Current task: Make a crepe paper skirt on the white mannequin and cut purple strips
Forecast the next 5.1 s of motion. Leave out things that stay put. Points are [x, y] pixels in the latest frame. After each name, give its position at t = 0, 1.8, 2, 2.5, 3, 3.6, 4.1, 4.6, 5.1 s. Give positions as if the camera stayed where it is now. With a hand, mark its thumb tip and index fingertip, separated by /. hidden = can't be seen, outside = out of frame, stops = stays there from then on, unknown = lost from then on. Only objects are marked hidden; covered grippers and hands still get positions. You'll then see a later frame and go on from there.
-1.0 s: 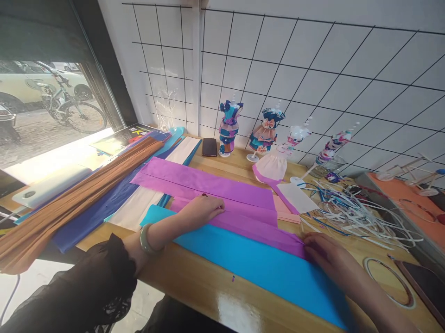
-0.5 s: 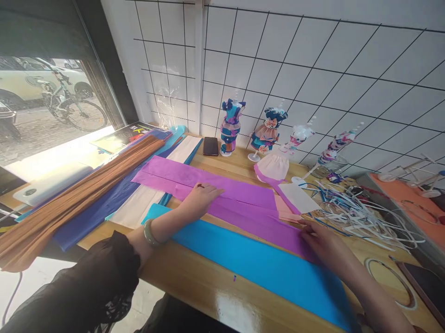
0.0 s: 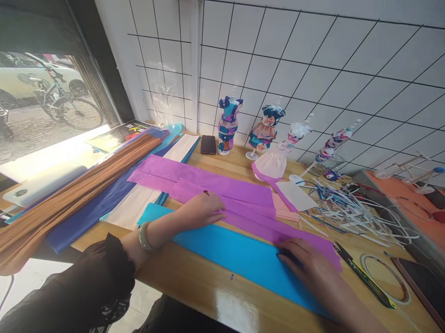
bright blue crepe paper sheet: [241, 256] [244, 240] [243, 241] [243, 241] [242, 254] stops
left hand: [225, 217]/[223, 212] [216, 257]/[212, 249] [221, 223]/[222, 218] [220, 216]/[225, 198] [219, 225]/[214, 223] [210, 220]/[210, 223] [208, 222]/[206, 224] [207, 223]/[203, 222] [207, 224]/[202, 219]

